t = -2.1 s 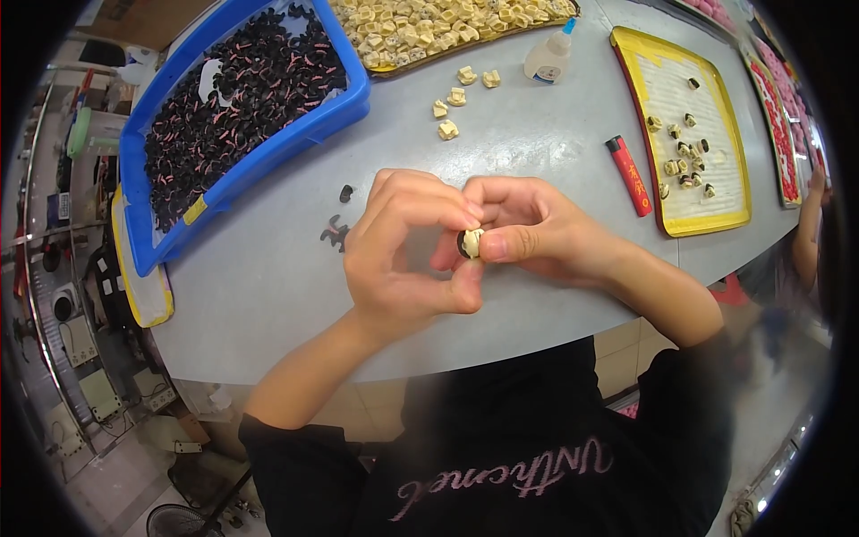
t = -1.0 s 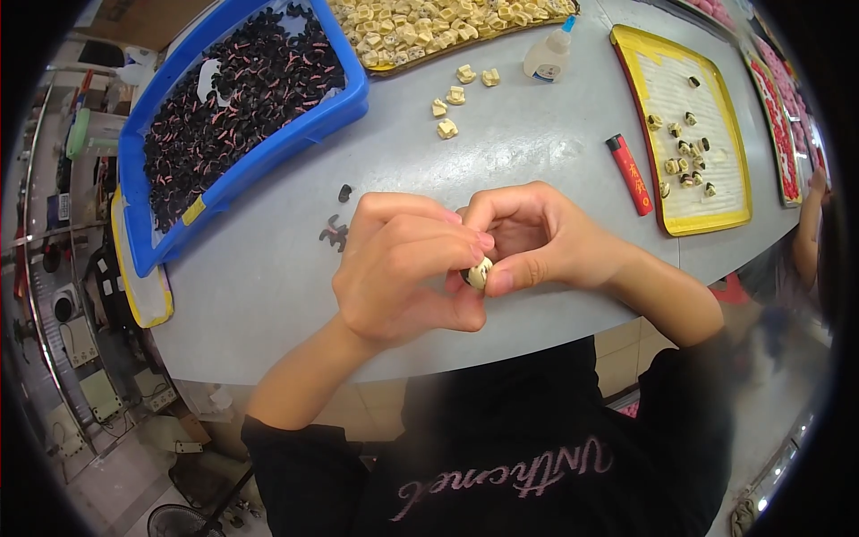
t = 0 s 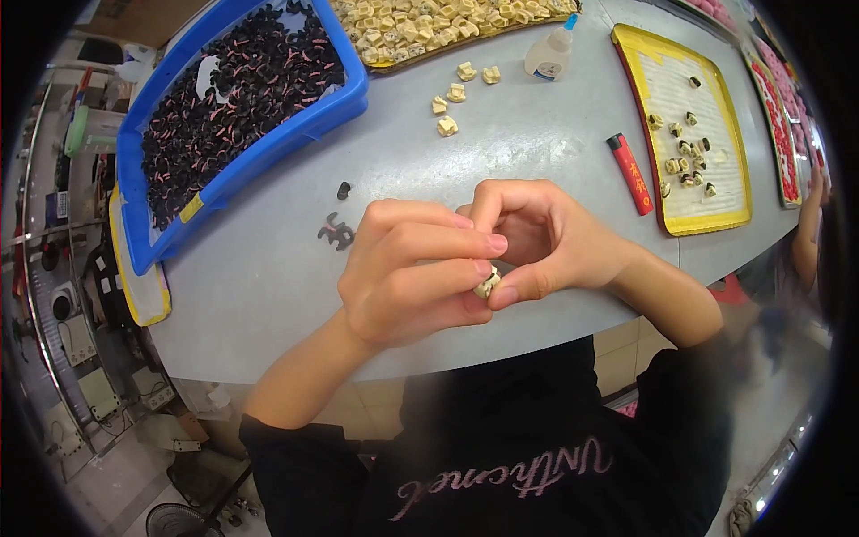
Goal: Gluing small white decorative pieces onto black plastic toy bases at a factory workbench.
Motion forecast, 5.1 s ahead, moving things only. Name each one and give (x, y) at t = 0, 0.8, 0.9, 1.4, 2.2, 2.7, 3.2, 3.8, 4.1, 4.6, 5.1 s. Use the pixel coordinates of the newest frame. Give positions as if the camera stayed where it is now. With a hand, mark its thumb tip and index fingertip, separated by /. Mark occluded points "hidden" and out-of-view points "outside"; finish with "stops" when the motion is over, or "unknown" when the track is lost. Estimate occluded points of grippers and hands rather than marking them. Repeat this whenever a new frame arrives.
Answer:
cream and black toy piece: (486, 283) (486, 291) (486, 292) (486, 292) (479, 256) (486, 238) (492, 232) (485, 235) (450, 245) (556, 228) (640, 215)
left hand: (506, 285)/(487, 263) (507, 283)/(470, 292) (505, 280)/(467, 294) (513, 281)/(471, 292) (482, 245)/(469, 252) (469, 242)/(478, 217) (501, 253)/(478, 208) (475, 245)/(474, 212) (460, 249)/(456, 223) (472, 248)/(484, 232) (377, 143)/(367, 125)
right hand: (500, 315)/(486, 253) (498, 328)/(495, 261) (498, 330)/(494, 263) (496, 331)/(501, 265) (502, 280)/(479, 229) (507, 243)/(464, 238) (517, 218)/(468, 236) (505, 234)/(480, 239) (488, 252)/(462, 252) (516, 270)/(502, 243) (684, 193)/(693, 177)

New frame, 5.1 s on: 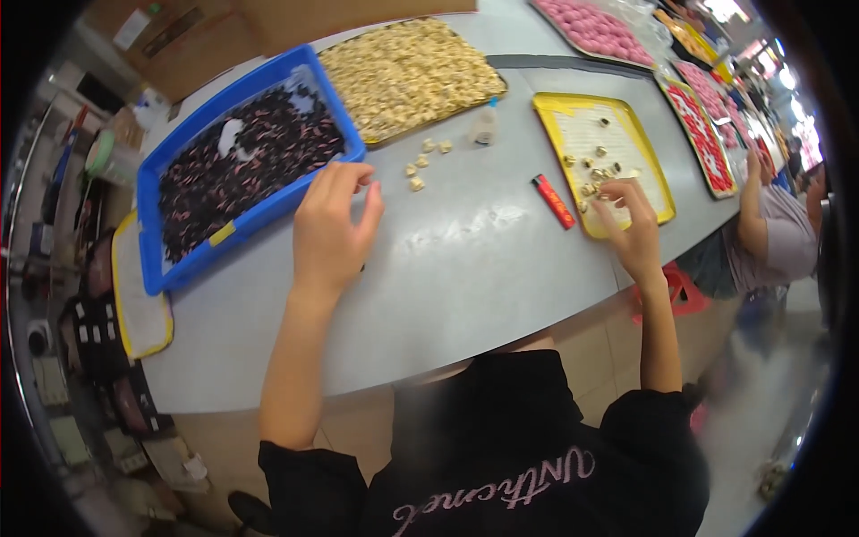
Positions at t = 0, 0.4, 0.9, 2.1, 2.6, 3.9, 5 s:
cream and black toy piece: (566, 229) (608, 217) stops
glue bottle with blue nozzle: (485, 126) (485, 126) (495, 119) (482, 148) (492, 157) (488, 177) (498, 167)
black C-shaped plastic piece: hidden (345, 226) (384, 182) (432, 220) (453, 243) hidden (464, 267)
left hand: (374, 192)/(368, 179) (347, 237)/(341, 225) (384, 198)/(381, 190) (420, 212)/(433, 208) (459, 258)/(453, 233) unknown
right hand: (601, 206)/(604, 192) (496, 138)/(512, 107) (489, 130)/(492, 111) (501, 141)/(476, 135) (518, 120)/(477, 135) (496, 144)/(466, 154) (508, 137)/(478, 145)

